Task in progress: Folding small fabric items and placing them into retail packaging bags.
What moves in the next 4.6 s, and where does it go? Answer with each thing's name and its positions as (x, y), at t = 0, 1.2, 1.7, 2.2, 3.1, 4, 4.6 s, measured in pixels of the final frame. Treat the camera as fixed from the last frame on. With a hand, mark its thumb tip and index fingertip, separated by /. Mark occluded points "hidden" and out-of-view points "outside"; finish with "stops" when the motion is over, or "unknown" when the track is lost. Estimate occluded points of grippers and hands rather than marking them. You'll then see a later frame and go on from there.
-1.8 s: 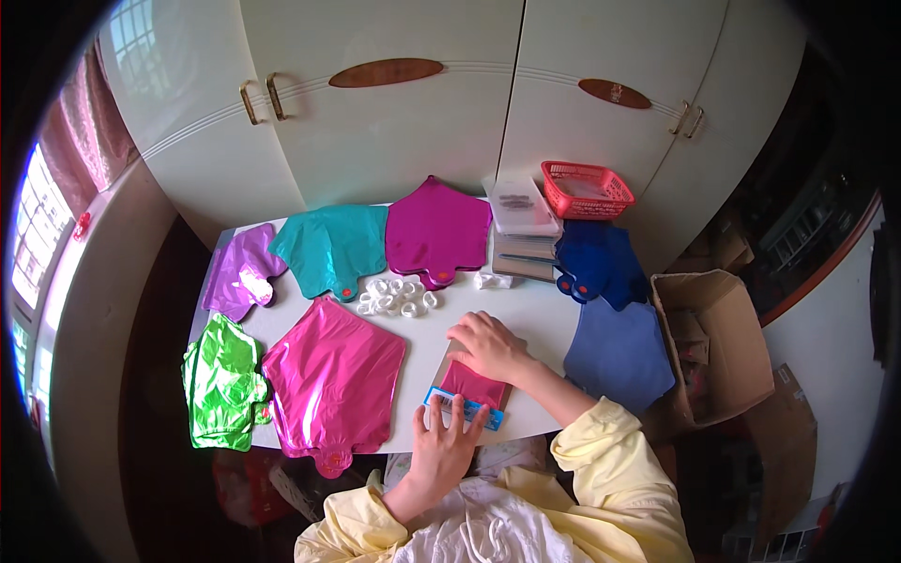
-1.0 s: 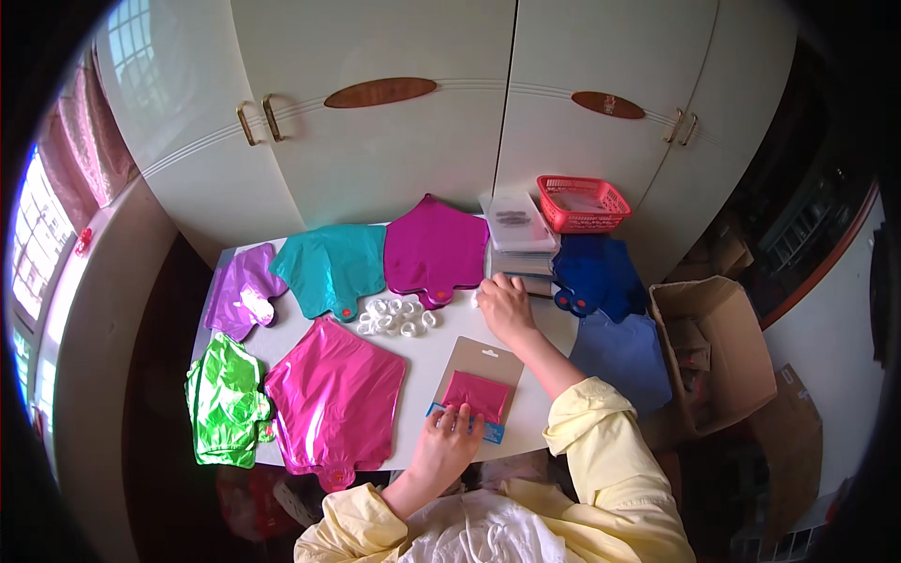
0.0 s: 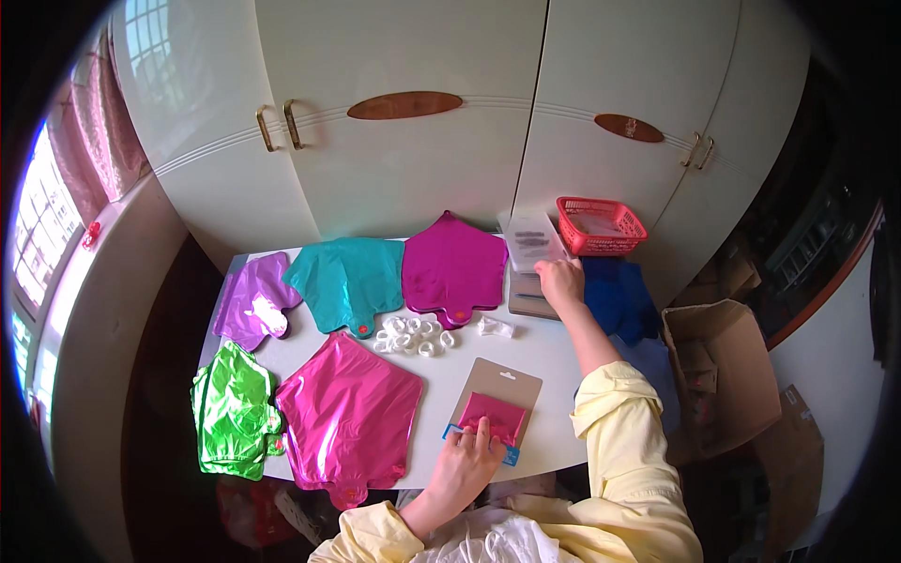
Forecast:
brown backing card with blue barcode flap: (493, 408) (475, 415) (475, 413) (488, 422) (492, 414) (494, 402) (503, 397)
folded pink foil balloon: (491, 418) (472, 425) (473, 427) (486, 433) (489, 417) (491, 404) (499, 407)
clear plastic packaging bag: (534, 242) (531, 356) (522, 359) (509, 364) (504, 385) stops
left hand: (485, 455)/(490, 439) (467, 462)/(474, 452) (470, 462)/(477, 453) (478, 468)/(487, 460) (486, 450)/(493, 442) (487, 439)/(494, 427) (489, 449)/(501, 431)
right hand: (543, 272)/(541, 272) (529, 377)/(529, 372) (520, 375)/(519, 372) (504, 382)/(504, 381) (502, 397)/(505, 399) (512, 396)/(511, 390) (536, 413)/(504, 409)

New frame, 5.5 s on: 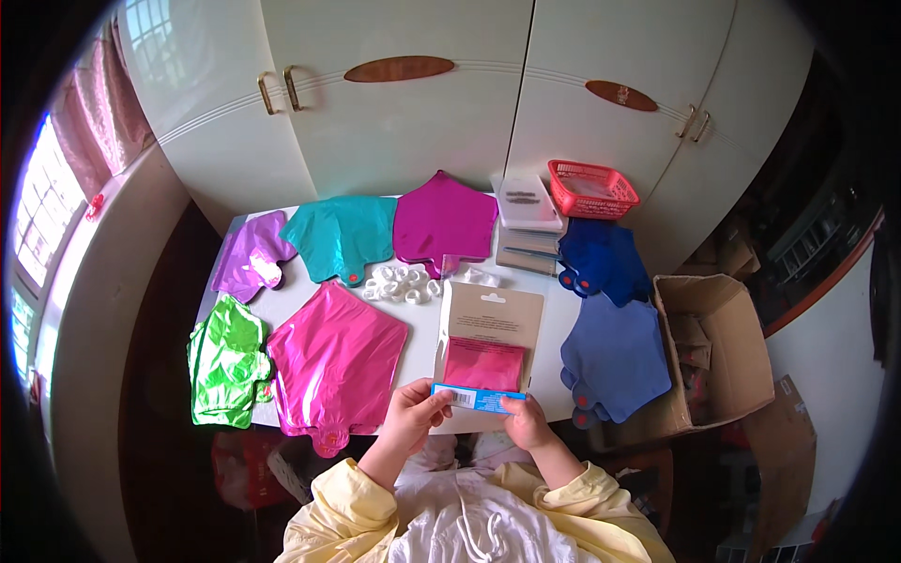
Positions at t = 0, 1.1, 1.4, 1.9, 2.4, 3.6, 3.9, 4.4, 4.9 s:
brown backing card with blue barcode flap: (487, 349) (476, 343) (466, 347) (457, 338) (465, 345) (479, 350) (480, 352) (459, 377) (459, 390)
folded pink foil balloon: (483, 365) (474, 361) (467, 365) (459, 354) (461, 363) (470, 367) (468, 370) (445, 392) (443, 404)
clear plastic packaging bag: (487, 335) (476, 336) (466, 344) (457, 339) (465, 348) (478, 353) (479, 355) (458, 378) (458, 391)
left hand: (447, 391)/(449, 391) (437, 386)/(432, 394) (452, 395)/(448, 390) (447, 390)/(443, 390) (445, 392)/(444, 392) (435, 395)/(422, 387) (441, 402)/(431, 392) (421, 410)/(416, 403) (418, 420)/(415, 407)
right hand: (504, 398)/(482, 387) (494, 390)/(490, 387) (490, 392)/(488, 392) (491, 393)/(492, 387) (490, 402)/(495, 392) (488, 384)/(483, 368) (484, 384)/(481, 371) (551, 358)/(523, 346) (519, 373)/(515, 371)

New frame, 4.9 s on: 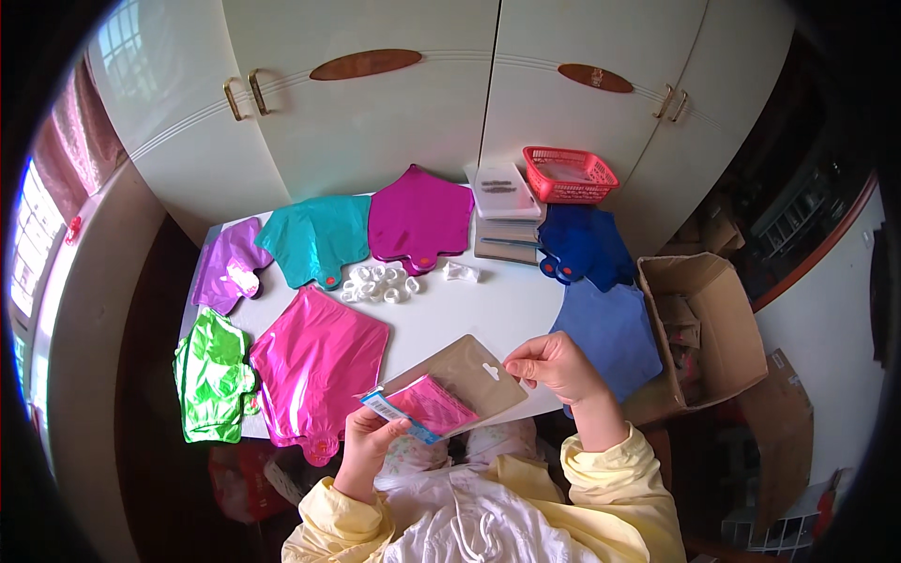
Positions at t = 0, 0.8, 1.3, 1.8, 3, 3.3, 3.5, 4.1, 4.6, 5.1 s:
brown backing card with blue barcode flap: (446, 388) (453, 393) (453, 383) (447, 376) (453, 356) (454, 352) (454, 351) (448, 351) (427, 373) (441, 390)
folded pink foil balloon: (431, 404) (434, 407) (437, 398) (440, 389) (451, 363) (453, 359) (455, 358) (448, 358) hidden hidden
clear plastic packaging bag: (445, 390) (451, 393) (451, 384) (447, 378) (451, 360) (454, 358) (455, 356) (448, 357) (427, 373) (438, 391)
left hand: (407, 422)/(403, 409) (412, 423)/(408, 406) (413, 417)/(410, 407) (417, 413)/(413, 402) (415, 413)/(416, 380) (438, 400)/(447, 381) (440, 398)/(450, 379) (437, 401)/(446, 387) (368, 409)/(367, 394) (406, 433)/(404, 407)
right hand: (506, 368)/(502, 366) (521, 378)/(513, 386) (517, 354)/(506, 362) (496, 346)/(502, 337) (457, 437)/(455, 427) (470, 434)/(464, 417) (472, 431)/(465, 414) (506, 372)/(513, 343) (492, 371)/(483, 359) (500, 384)/(498, 352)

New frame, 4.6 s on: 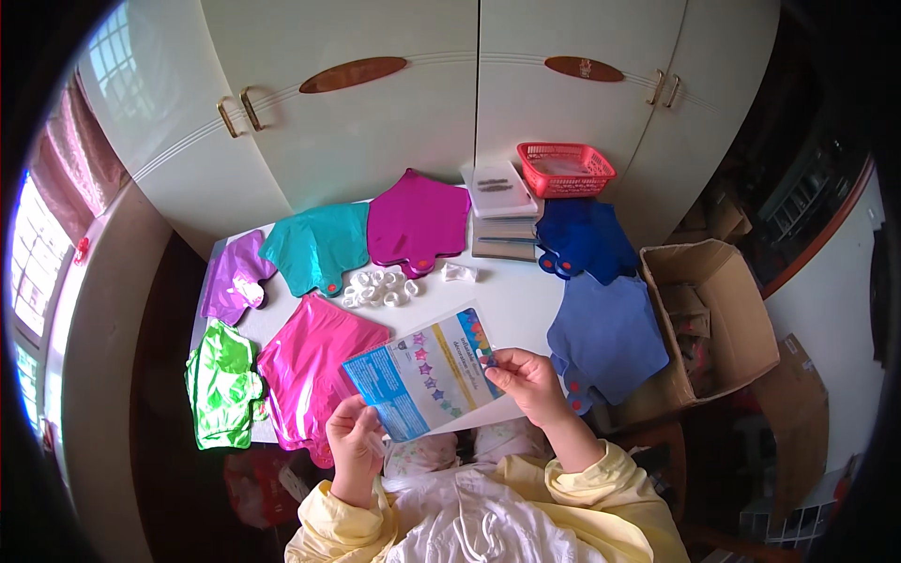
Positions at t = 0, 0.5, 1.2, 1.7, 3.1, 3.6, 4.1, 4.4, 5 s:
brown backing card with blue barcode flap: (425, 374) (439, 390) (445, 392) (457, 368) stops
clear plastic packaging bag: (425, 374) (436, 392) (442, 393) (457, 371) stops
left hand: (370, 411)/(368, 397) (407, 434)/(405, 409) (414, 434)/(406, 416) (451, 421)/(453, 412) (453, 422)/(460, 406) (458, 418)/(458, 404) stops
right hand: (490, 370)/(481, 359) (496, 382)/(494, 351) (502, 368)/(498, 359) (475, 392)/(472, 371) (514, 239)/(516, 231) (516, 237)/(512, 226) (513, 241)/(515, 243) (514, 248)/(513, 244) (506, 248)/(507, 244)

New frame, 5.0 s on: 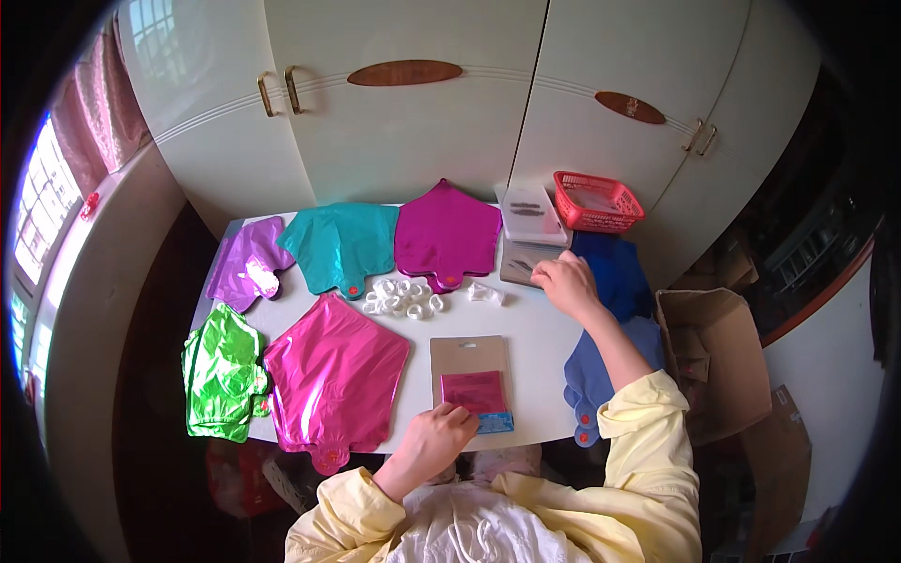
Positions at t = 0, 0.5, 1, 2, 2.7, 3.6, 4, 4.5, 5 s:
left hand: (469, 434)/(469, 423) (462, 433)/(465, 426) (465, 438)/(467, 431) (466, 439)/(465, 431) (465, 440)/(468, 432) (482, 461)/(489, 444) (490, 452)/(497, 441) (498, 448)/(496, 443) (493, 458)/(492, 452)
right hand: (536, 274)/(537, 271) (527, 454)/(528, 448) (507, 464)/(507, 446) (499, 433)/(509, 402) (538, 256)/(540, 253) (509, 424)/(481, 413) (505, 432)/(479, 414) (506, 431)/(480, 416) (512, 444)/(480, 417)

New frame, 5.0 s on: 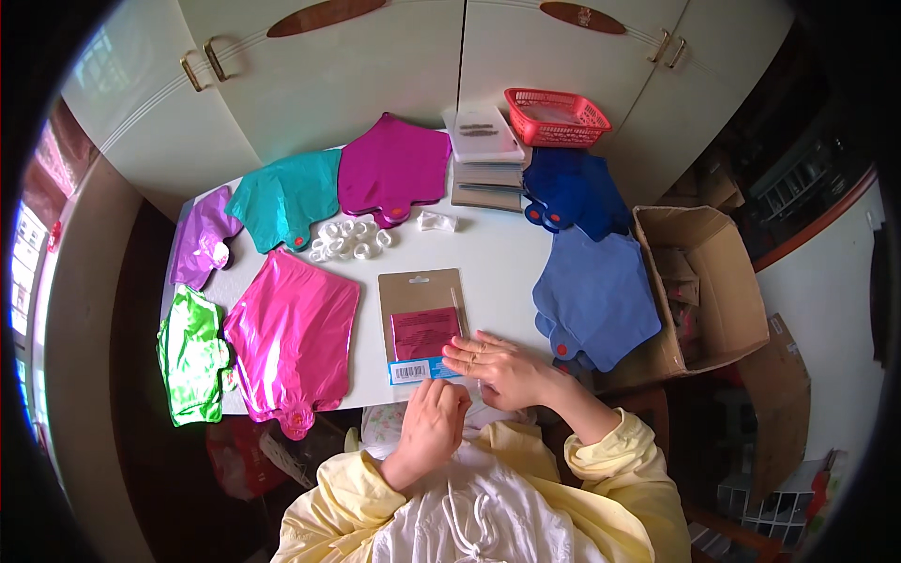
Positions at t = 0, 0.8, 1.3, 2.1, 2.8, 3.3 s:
left hand: (464, 402)/(461, 396) (462, 402)/(467, 394) (390, 423)/(383, 395) (396, 382)/(394, 380) (411, 375)/(385, 372) (401, 378)/(381, 381)
right hand: (486, 384)/(445, 357) (484, 389)/(449, 346) (473, 392)/(454, 367) (465, 374)/(469, 367) (458, 366)/(478, 316) (468, 375)/(463, 371)

